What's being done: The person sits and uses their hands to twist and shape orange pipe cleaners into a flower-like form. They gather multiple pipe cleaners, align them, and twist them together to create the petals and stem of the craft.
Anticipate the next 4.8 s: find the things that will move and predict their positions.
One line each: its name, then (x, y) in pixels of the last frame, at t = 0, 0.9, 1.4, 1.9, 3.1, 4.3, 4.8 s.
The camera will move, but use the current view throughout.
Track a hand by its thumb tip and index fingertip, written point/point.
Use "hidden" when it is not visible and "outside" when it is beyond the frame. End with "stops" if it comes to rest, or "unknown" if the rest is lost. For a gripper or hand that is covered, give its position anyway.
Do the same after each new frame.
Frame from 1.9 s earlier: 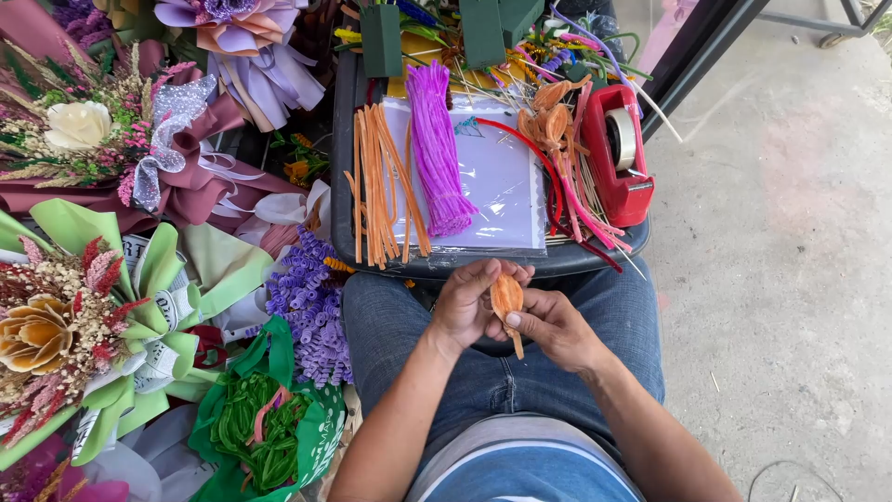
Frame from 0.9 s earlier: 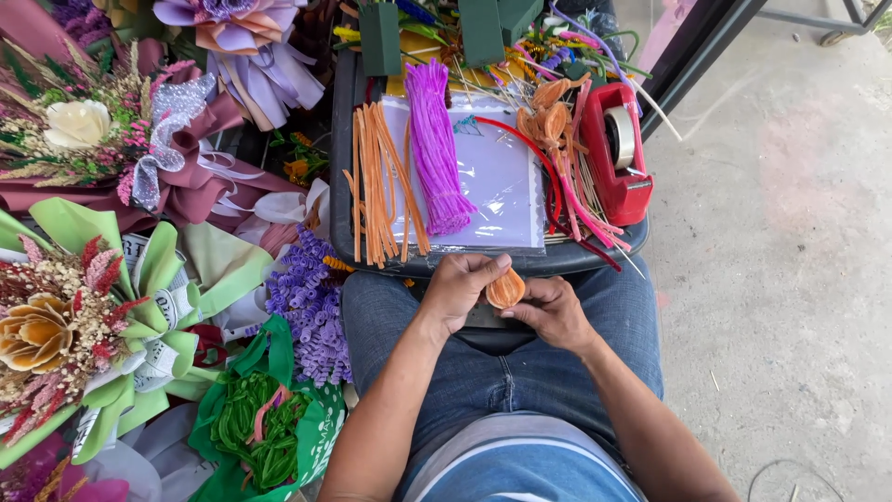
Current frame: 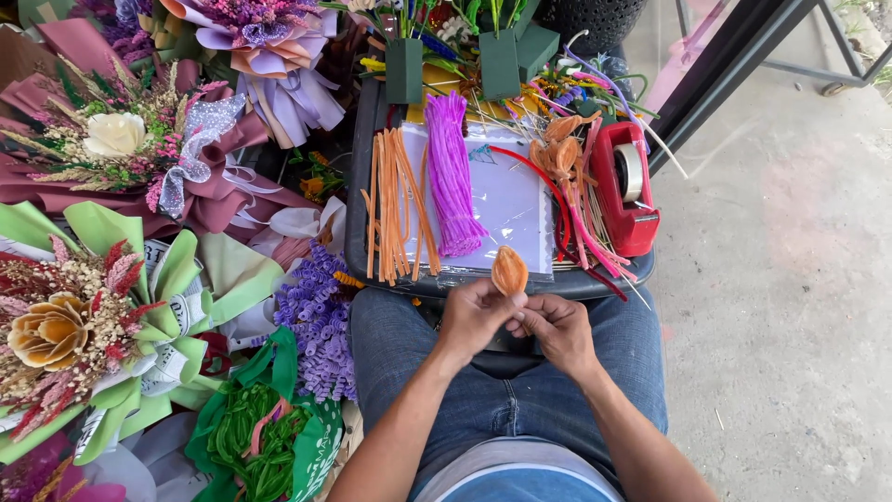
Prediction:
orange pipe cleaner petal: (509, 273) (506, 272) (517, 276) (520, 284) (513, 260) (584, 153) (582, 151)
left hand: (535, 296)/(522, 299) (525, 295)/(514, 292) (518, 297)/(517, 311) (502, 267)/(507, 291) (506, 218)/(505, 234) (423, 289)/(450, 296) (425, 281)/(452, 294)
right hand: (513, 313)/(512, 308) (508, 324)/(514, 286) (515, 312)/(513, 290) (524, 303)/(521, 304) (523, 274)/(521, 268) (575, 168)/(589, 160) (574, 261)/(574, 249)

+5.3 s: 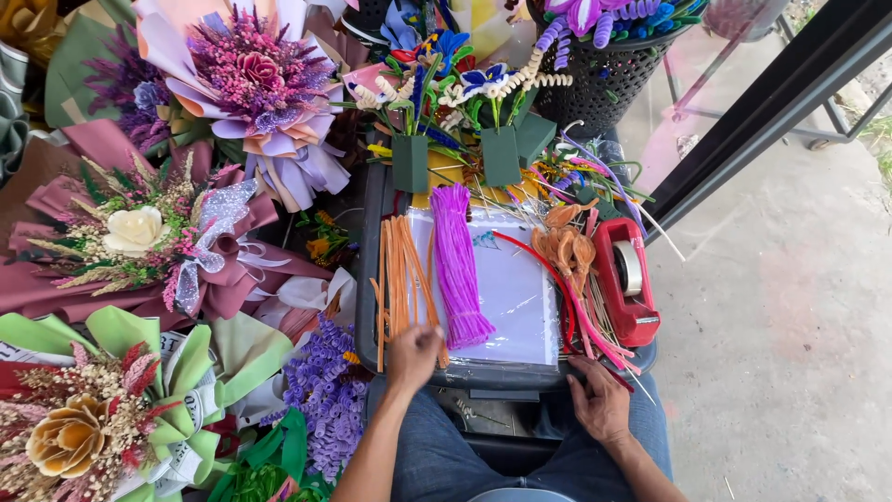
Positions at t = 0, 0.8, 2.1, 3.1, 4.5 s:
small bunch of orange pipe cleaners: (422, 286) (423, 269) (516, 338) stops
left hand: (443, 330)/(443, 338) (423, 294)/(419, 297) (501, 381)/(509, 378) (502, 383)/(506, 393) (511, 375)/(513, 359)
right hand: (571, 377)/(571, 359) (568, 376)/(569, 359) (520, 332)/(495, 331) (532, 328)/(511, 322) (555, 314)/(545, 312)

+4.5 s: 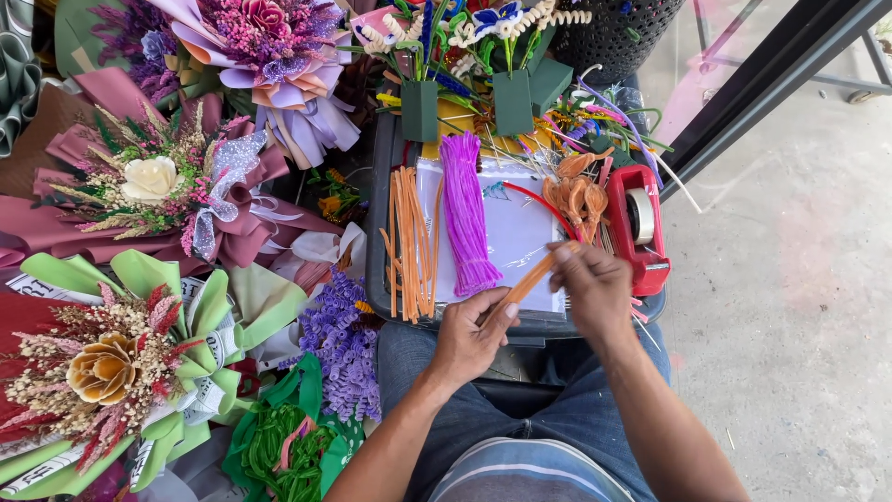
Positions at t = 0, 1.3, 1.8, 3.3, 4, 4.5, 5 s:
small bunch of orange pipe cleaners: (524, 284) (509, 284) (516, 263) (495, 306) (496, 294) (498, 302) (508, 286)
left hand: (514, 308)/(517, 295) (499, 282)/(506, 291) (503, 278)/(510, 291) (501, 291)/(489, 312) (506, 293)/(492, 304) (504, 301)/(492, 320) (509, 296)/(512, 322)
right hand: (560, 250)/(551, 249) (516, 288)/(518, 290) (526, 254)/(525, 257) (501, 260)/(505, 262) (499, 260)/(505, 259) (503, 263)/(511, 262) (515, 264)/(507, 258)

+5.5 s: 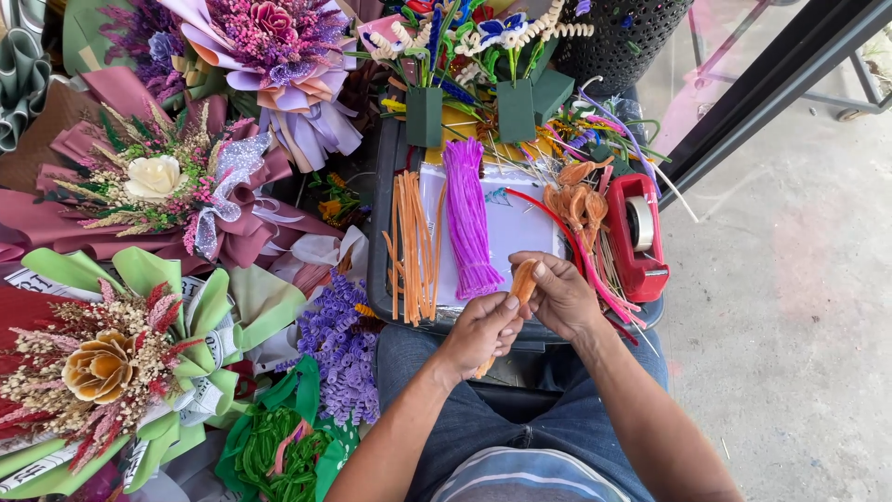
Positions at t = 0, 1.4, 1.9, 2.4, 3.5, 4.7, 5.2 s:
small bunch of orange pipe cleaners: (519, 291) (514, 283) (514, 315) (507, 343) (519, 288) (523, 316) (525, 314)
left hand: (515, 297)/(526, 316) (520, 294)/(525, 316) (519, 300)/(524, 329) (521, 311)/(529, 333) (520, 299)/(527, 300) (514, 299)/(514, 292) (517, 298)/(515, 294)
right hand: (529, 264)/(510, 261) (517, 280)/(504, 277) (521, 281)/(513, 289) (534, 298)/(528, 301) (519, 285)/(517, 279) (514, 297)/(520, 290) (516, 292)/(524, 286)

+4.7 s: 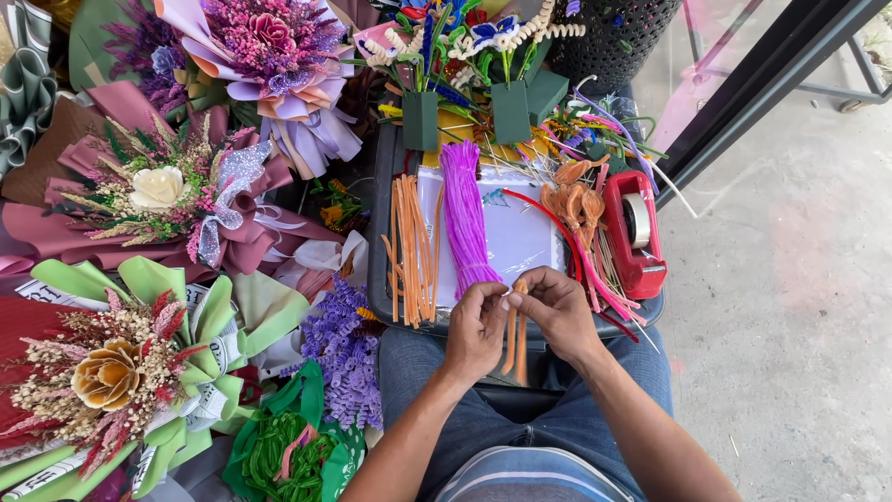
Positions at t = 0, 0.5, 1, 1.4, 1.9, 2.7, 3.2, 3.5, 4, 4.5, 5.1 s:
small bunch of orange pipe cleaners: (516, 315) (517, 314) (520, 312) (499, 303) (474, 300) (509, 310) (516, 297) (515, 288) (504, 305) (509, 293) (504, 298)
folded orange pipe cleaner: hidden hidden hidden (500, 332) (549, 318) (551, 309) (558, 298) (566, 285) (597, 300) (547, 300) (592, 308)
left hand: (506, 298)/(507, 292) (508, 297)/(507, 293) (516, 306)/(515, 300) (495, 291)/(499, 289) (467, 280)/(468, 278) (513, 319)/(519, 312) (507, 312)/(515, 326) (493, 305)/(505, 295) (497, 300)/(502, 294) (500, 299)/(512, 294) (493, 305)/(501, 303)
right hand: (506, 297)/(512, 289) (508, 292)/(516, 285) (509, 292)/(520, 292) (494, 339)/(492, 300) (539, 294)/(534, 294) (517, 285)/(515, 291) (530, 266)/(527, 271) (533, 266)/(533, 264) (522, 301)/(509, 299) (521, 294)/(519, 294) (515, 299)/(509, 291)

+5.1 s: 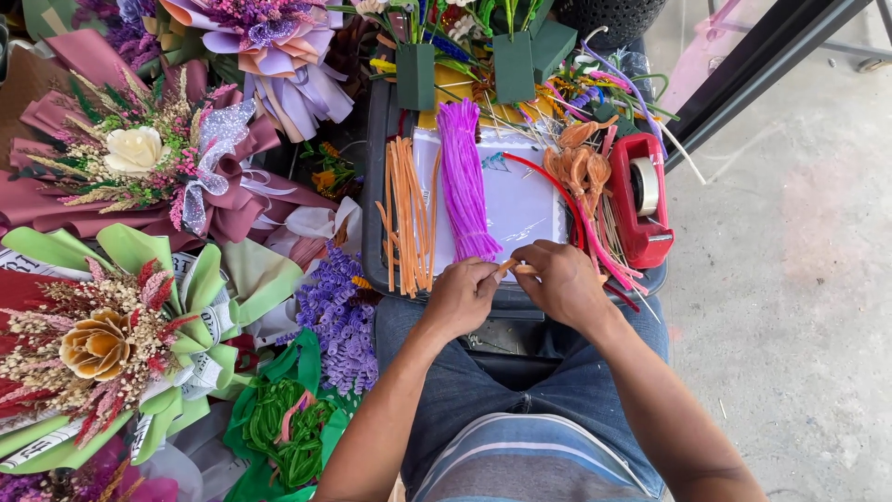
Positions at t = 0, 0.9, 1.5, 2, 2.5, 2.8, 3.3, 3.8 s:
small bunch of orange pipe cleaners: (507, 268) (505, 286) (491, 259) (495, 263) (516, 290) (526, 293) (531, 301) (522, 308)
folded orange pipe cleaner: (599, 279) (540, 274) (544, 265) (538, 293) (573, 304) (577, 305) (574, 289) (611, 306)
left hand: (496, 275)/(504, 273) (515, 276)/(518, 303) (500, 255)/(508, 276) (501, 264)/(504, 258) (518, 298)/(529, 273) (518, 295)/(528, 286) (521, 309)/(524, 306) (519, 299)/(498, 307)
right hand: (519, 269)/(512, 261) (515, 268)/(512, 269) (511, 257)/(514, 247) (508, 274)/(510, 301) (528, 287)/(547, 312) (534, 292)/(555, 318) (540, 299)/(559, 318) (528, 309)/(520, 295)

